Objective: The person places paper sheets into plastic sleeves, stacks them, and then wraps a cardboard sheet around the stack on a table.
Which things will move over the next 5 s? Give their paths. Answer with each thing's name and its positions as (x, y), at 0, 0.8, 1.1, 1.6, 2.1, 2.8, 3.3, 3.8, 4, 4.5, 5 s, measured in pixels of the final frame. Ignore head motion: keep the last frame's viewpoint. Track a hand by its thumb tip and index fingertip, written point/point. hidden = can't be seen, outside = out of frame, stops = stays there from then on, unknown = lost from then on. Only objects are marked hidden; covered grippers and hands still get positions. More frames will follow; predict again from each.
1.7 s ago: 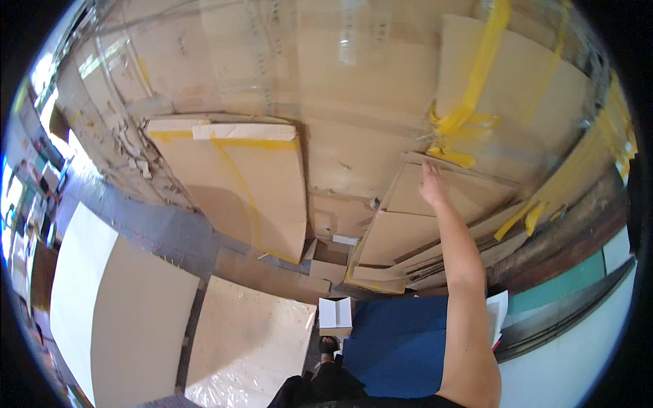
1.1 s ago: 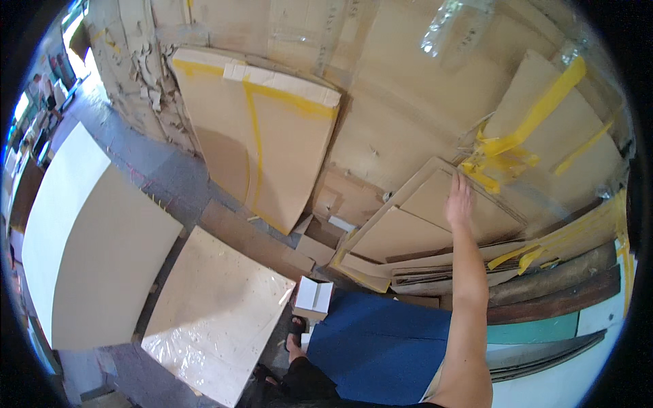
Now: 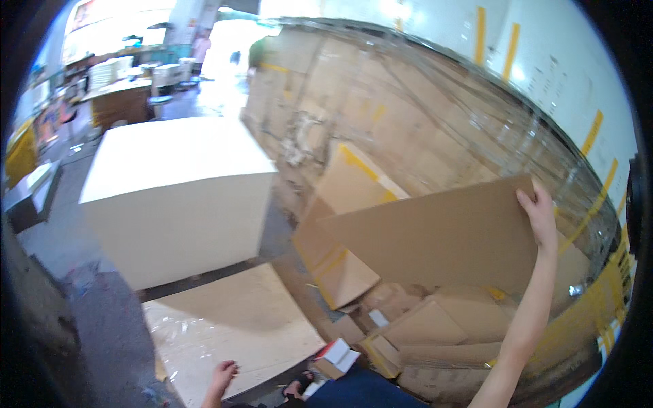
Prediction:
large brown cardboard sheet: (439, 240) (151, 307) (104, 282) (52, 191) (64, 127) (91, 126) (96, 144) (137, 119) (151, 119) (172, 128) (193, 103)
stack of sleeved drawing paper packs: hidden (40, 177) (40, 177) (40, 177) (40, 177) (45, 189) (47, 192) (63, 158) (89, 139) (145, 111) (186, 92)
left hand: (235, 367)/(236, 363) (126, 376)/(130, 375) (122, 358)/(128, 362) (55, 285)/(59, 287) (42, 185)/(44, 188) (40, 196)/(40, 202) (40, 203)/(40, 209) (60, 163)/(59, 169) (80, 151)/(78, 154) (141, 114)/(139, 113) (181, 93)/(181, 95)
right hand: (519, 195)/(522, 188) (270, 304)/(268, 305) (220, 277)/(222, 278) (87, 187)/(93, 183) (85, 131)/(89, 131) (116, 112)/(120, 116) (118, 127)/(120, 130) (155, 113)/(155, 116) (158, 123)/(160, 125) (167, 130)/(168, 135) (203, 100)/(204, 103)

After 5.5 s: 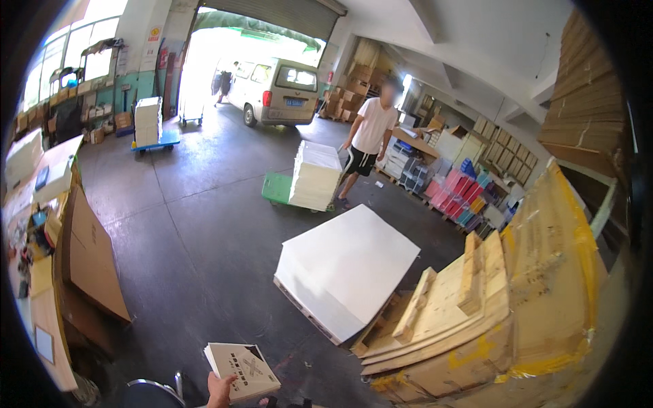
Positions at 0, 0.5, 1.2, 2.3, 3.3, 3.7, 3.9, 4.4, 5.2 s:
large brown cardboard sheet: (299, 384) (254, 266) (179, 119) (102, 124) (72, 169) (68, 158) stops
stack of sleeved drawing paper packs: (243, 370) (165, 321) (158, 285) hidden (98, 151) (83, 133) (80, 129) (80, 128) (76, 133)
left hand: (235, 377)/(232, 371) (167, 337)/(164, 341) (164, 295)/(160, 306) (112, 186)/(110, 191) (103, 151)/(102, 158) (88, 135)/(85, 141) (83, 133)/(80, 138) (87, 126)/(84, 133) (77, 138)/(69, 142)
right hand: outside (282, 266)/(287, 270) (243, 123)/(245, 125) (144, 118)/(140, 120) (100, 140)/(101, 143) (87, 135)/(83, 140) (78, 143)/(78, 151) (76, 141)/(77, 150) (80, 135)/(74, 137)

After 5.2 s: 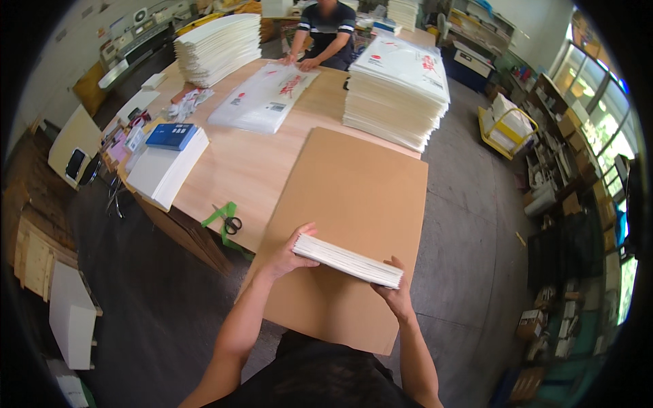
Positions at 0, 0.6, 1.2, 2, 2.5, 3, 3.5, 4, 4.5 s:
left hand: (314, 264)/(311, 223) (315, 258)/(318, 235) (311, 240)/(301, 250) (278, 244)/(281, 252) (278, 292)/(274, 282) (270, 314)/(266, 301) (275, 288)/(275, 280) (295, 259)/(295, 257) (291, 257)/(292, 256)
right hand: (372, 284)/(392, 258) (367, 283)/(375, 269) (361, 279)/(366, 282) (357, 275)/(362, 284) (366, 275)/(366, 286) (368, 270)/(371, 279) (368, 268)/(371, 278) (366, 265)/(369, 272) (365, 274)/(369, 286)

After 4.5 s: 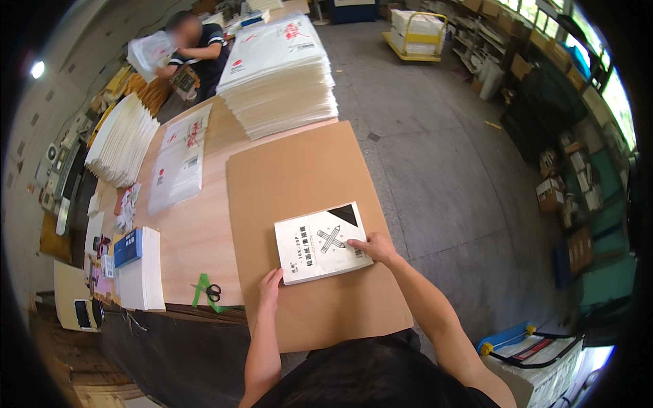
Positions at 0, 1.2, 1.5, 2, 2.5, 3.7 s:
left hand: (280, 270)/(283, 269) (283, 271)/(278, 271) (283, 271)/(279, 270) (284, 271)/(279, 269) (284, 271)/(280, 270) (296, 282)/(290, 278)
right hand: (349, 243)/(362, 250) (349, 242)/(363, 248) (349, 243)/(364, 249) (349, 241)/(365, 246) (351, 240)/(365, 248) (378, 266)/(381, 259)

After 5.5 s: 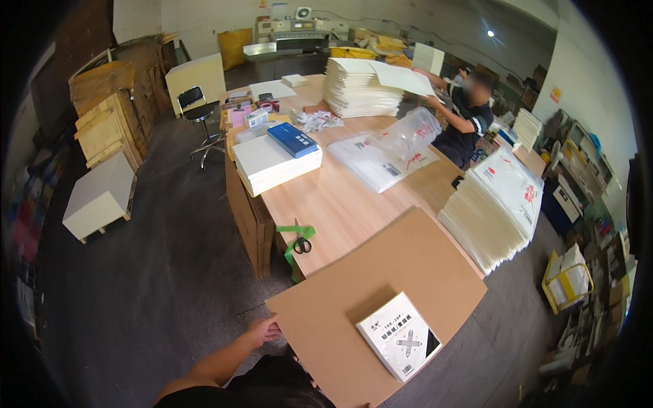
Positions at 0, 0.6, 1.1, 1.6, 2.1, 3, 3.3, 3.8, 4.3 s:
red tape dispenser: hidden hidden hidden (273, 103) (273, 103) (257, 81) (207, 138) (180, 185) (173, 238)
blue utility knife: hidden hidden hidden (228, 104) (228, 104) (228, 104) (227, 98) (225, 113) (269, 186)
left hand: (277, 316)/(276, 321) (270, 321)/(276, 326) (196, 271)/(198, 274) (170, 226)/(171, 231) (169, 178)/(170, 180) (223, 107)/(226, 105) (228, 96)/(230, 95) (226, 102)/(230, 102) (281, 179)/(282, 182)
right hand: (371, 405)/outside outside (293, 233)/(295, 243) (252, 117)/(253, 115) (281, 112)/(279, 106) (260, 91)/(268, 89) (203, 146)/(209, 150) (175, 193)/(184, 191) (169, 251)/(175, 248)

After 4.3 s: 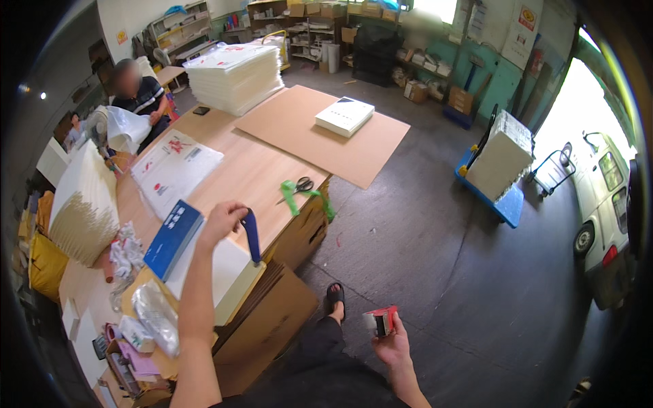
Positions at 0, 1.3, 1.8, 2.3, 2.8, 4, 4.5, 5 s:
large brown cardboard sheet: (324, 130) (324, 130) (324, 130) (324, 130) (324, 130) (339, 127) (351, 110) (343, 103)
red tape dispenser: (382, 322) (391, 134) (377, 137) (318, 152) (275, 164) (285, 157) stops
blue utility knife: (251, 236) (246, 203) stops
left hand: (245, 212)/(246, 213) (402, 140)/(379, 137) (386, 138)/(372, 138) (341, 169)/(338, 177) (329, 190)/(332, 191) (357, 120)/(355, 114) stops
right hand: (398, 314)/(387, 313) (401, 133)/(390, 139) (396, 140)/(396, 145) (334, 154)/(331, 154) (292, 173)/(284, 165) (393, 148)/(391, 156) (392, 125)/(392, 133) (383, 112)/(378, 119)

